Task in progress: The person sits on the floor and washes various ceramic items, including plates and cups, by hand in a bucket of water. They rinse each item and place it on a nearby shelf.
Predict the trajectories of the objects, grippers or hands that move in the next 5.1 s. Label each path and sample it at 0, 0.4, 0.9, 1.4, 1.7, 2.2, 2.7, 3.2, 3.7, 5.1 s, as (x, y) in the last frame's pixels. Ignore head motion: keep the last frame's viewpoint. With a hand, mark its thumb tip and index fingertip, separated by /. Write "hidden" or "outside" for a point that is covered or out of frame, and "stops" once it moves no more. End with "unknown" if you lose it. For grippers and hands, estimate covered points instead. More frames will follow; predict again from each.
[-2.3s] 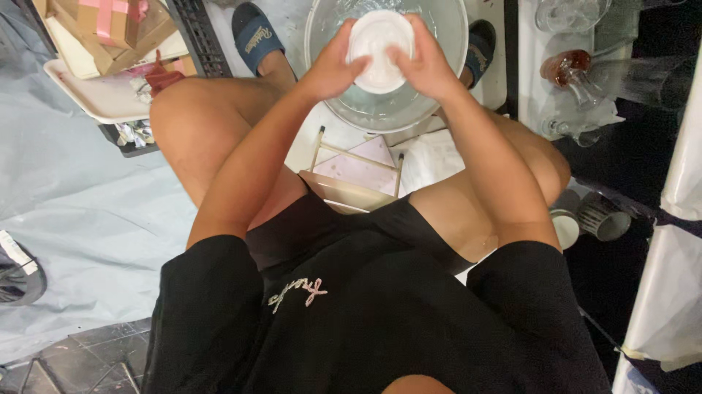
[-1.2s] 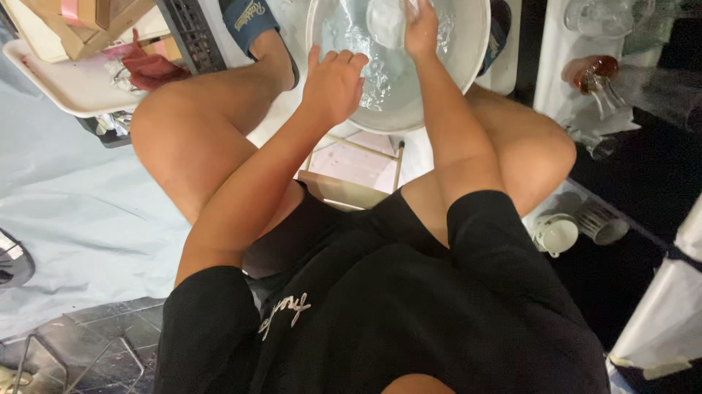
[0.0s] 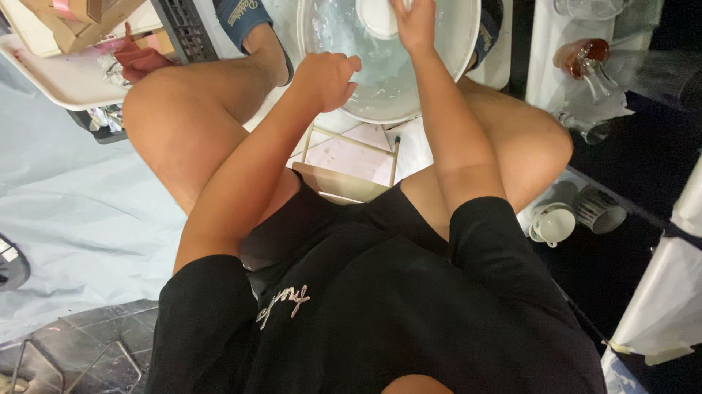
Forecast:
small white saucer: (380, 13) (366, 22) (375, 22) (372, 31) (373, 33) (380, 31) (392, 10) (390, 19) (401, 16) (353, 14)
left hand: (353, 86)/(353, 70) (350, 81)/(349, 70) (358, 31)/outside (362, 21)/outside (368, 28)/(361, 5) (357, 8)/(357, 2) (354, 13)/outside (355, 16)/outside (356, 22)/outside (335, 13)/outside
right hand: outside (385, 7)/outside (390, 10)/outside (388, 21)/(385, 12) (386, 21)/(389, 16) (398, 29)/(401, 13) (414, 8)/outside (412, 16)/outside (417, 5)/outside outside

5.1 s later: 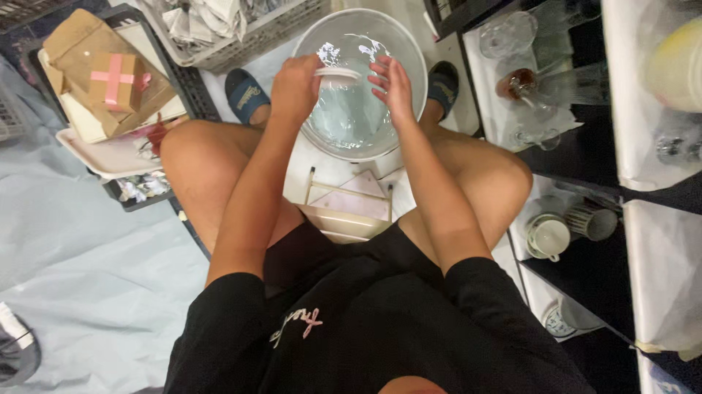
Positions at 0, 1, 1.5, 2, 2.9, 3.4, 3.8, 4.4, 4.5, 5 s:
small white saucer: (337, 76) (335, 76) (313, 93) (326, 109) outside outside outside (640, 357) (634, 351) (629, 373)
left hand: (324, 76)/(321, 66) (332, 82)/(338, 75) (335, 89)/(338, 83) (341, 95)/(345, 86) (545, 248)/(540, 238) (534, 343)/(557, 327) (538, 336)/(554, 326) (538, 320)/(539, 309) (544, 319)/(540, 307) (543, 317)/(542, 308)
right hand: (396, 60)/(381, 58) (375, 60)/(370, 51) (379, 58)/(369, 52) (389, 56)/(384, 44) (546, 293)/(558, 283) (565, 361)/(570, 359) (560, 309)/(562, 309) (565, 290)/(573, 290) (564, 290)/(571, 292) (550, 289)/(546, 285)

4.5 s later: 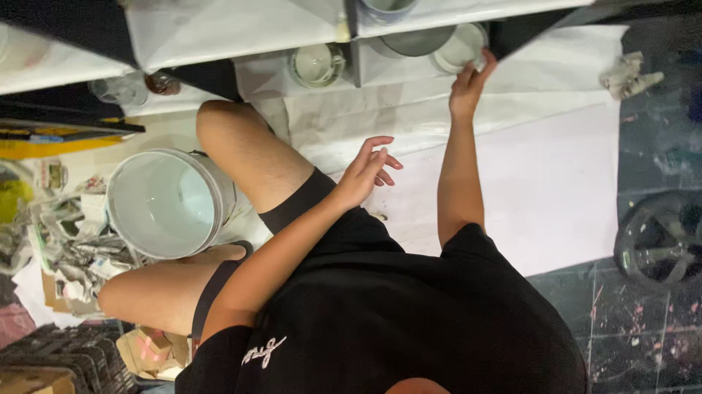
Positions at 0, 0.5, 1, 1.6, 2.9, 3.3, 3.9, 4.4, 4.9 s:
small white saucer: (460, 47) (488, 63) stops
white teacup with colorful dots: (314, 61) (314, 61) (314, 61) (359, 58) (182, 244) (215, 205) (249, 208) (260, 212) (218, 234)
left hand: (383, 151)/(391, 141) (382, 151)/(389, 140) (389, 142)/(394, 128) (386, 159)/(391, 144) (219, 246)/(166, 236) unknown
right hand: (472, 62)/(482, 51) (464, 80)/(462, 82) (359, 86)/(370, 51) (366, 78)/(370, 74) (212, 200)/(224, 203) (223, 186)/(230, 178) (265, 196)/(270, 187) (274, 197)/(283, 195) (246, 210)/(256, 208)

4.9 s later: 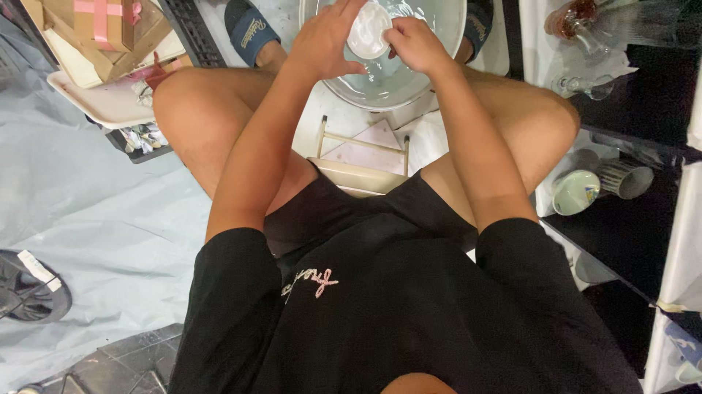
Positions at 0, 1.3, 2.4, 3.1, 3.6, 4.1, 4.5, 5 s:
white teacup with colorful dots: (369, 30) (362, 15) (345, 19) (366, 35) outside (354, 10) outside outside
left hand: (361, 71)/outside (365, 52)/outside (339, 44)/outside (363, 62)/(357, 9) (366, 35)/outside (355, 45)/outside (358, 29)/outside (364, 24)/outside
right hand: (390, 36)/(391, 46) (368, 67)/(361, 38) (394, 0)/outside (399, 1)/outside (399, 14)/outside (385, 15)/outside (380, 11)/(390, 11) outside/(395, 9)

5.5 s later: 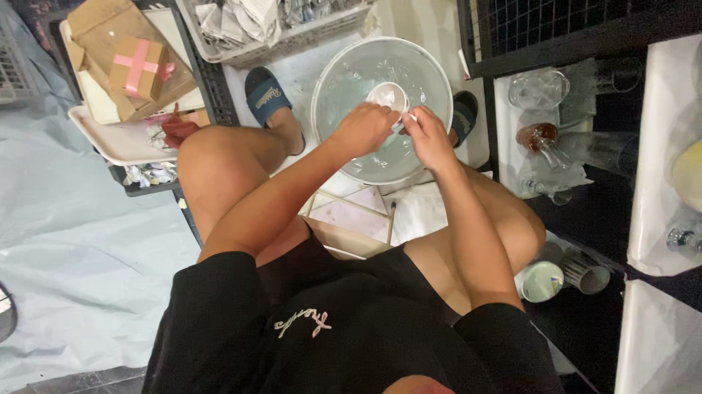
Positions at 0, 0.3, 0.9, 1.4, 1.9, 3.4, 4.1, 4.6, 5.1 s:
white teacup with colorful dots: (386, 103) (393, 99) (395, 87) (401, 105) (376, 121) (383, 104) (392, 118) (394, 115) (385, 105)
left hand: (390, 134)/(393, 123) (384, 131)/(389, 126) (369, 150)/(369, 131) (367, 150)/(366, 131) (363, 140)/(376, 118) (392, 128)/(373, 86) (392, 138)/(391, 94) (389, 128)/(410, 99) (394, 131)/(387, 89)
right hand: (408, 116)/(407, 125) (415, 113)/(412, 123) (407, 110)/(410, 106) (409, 122)/(411, 122) (389, 132)/(387, 137) (402, 130)/(411, 102) (426, 107)/(400, 101) (393, 111)/(385, 107) (417, 101)/(401, 106)

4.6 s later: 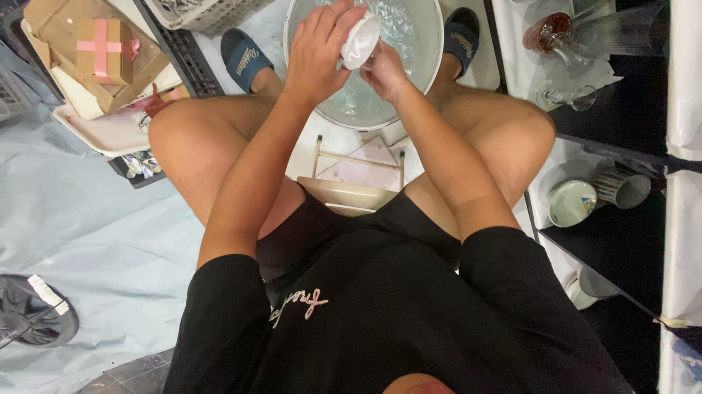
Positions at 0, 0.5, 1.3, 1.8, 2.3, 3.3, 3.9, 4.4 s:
white teacup with colorful dots: (360, 41) (347, 31) (362, 51) (337, 47) (355, 30) (375, 29) (363, 24) (350, 41)
left hand: (351, 55)/(361, 8) (360, 58)/(338, 6) (343, 68)/(341, 43) (359, 51)/(350, 57) (353, 72)/(356, 62) (337, 69)/(343, 59) (330, 58)/(334, 47) (328, 59)/(329, 37)
right hand: (364, 39)/(355, 37) (387, 18)/(371, 30) (374, 57)/(380, 58) (363, 61)/(361, 67) (382, 49)/(375, 58) (385, 57)/(390, 48) (369, 50)/(376, 43) (365, 57)/(368, 60)

